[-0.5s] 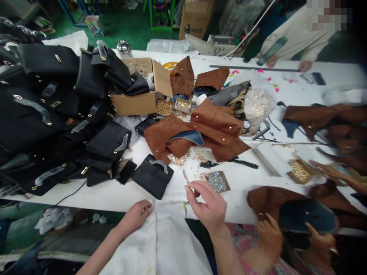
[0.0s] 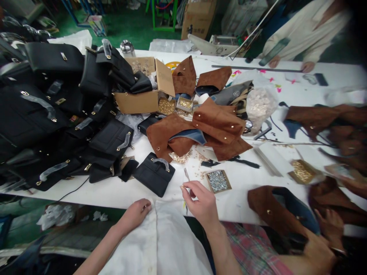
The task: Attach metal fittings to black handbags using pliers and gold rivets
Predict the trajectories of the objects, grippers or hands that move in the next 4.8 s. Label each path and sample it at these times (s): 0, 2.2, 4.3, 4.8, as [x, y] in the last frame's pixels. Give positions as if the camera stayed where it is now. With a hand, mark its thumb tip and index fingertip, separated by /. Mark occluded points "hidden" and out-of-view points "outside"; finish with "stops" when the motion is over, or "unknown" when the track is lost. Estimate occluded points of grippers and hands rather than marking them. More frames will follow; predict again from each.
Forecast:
small black handbag: [154, 175] [148, 182] [144, 192] [145, 194]
brown suede bag: [281, 212] [281, 212] [249, 71] [231, 96]
left hand: [151, 206]/[153, 207] [134, 189]/[136, 190] [138, 195]/[135, 194] [137, 194]/[135, 193]
right hand: [185, 190]/[183, 187] [170, 191]/[167, 190] [333, 55]/[351, 38] [213, 120]/[213, 115]

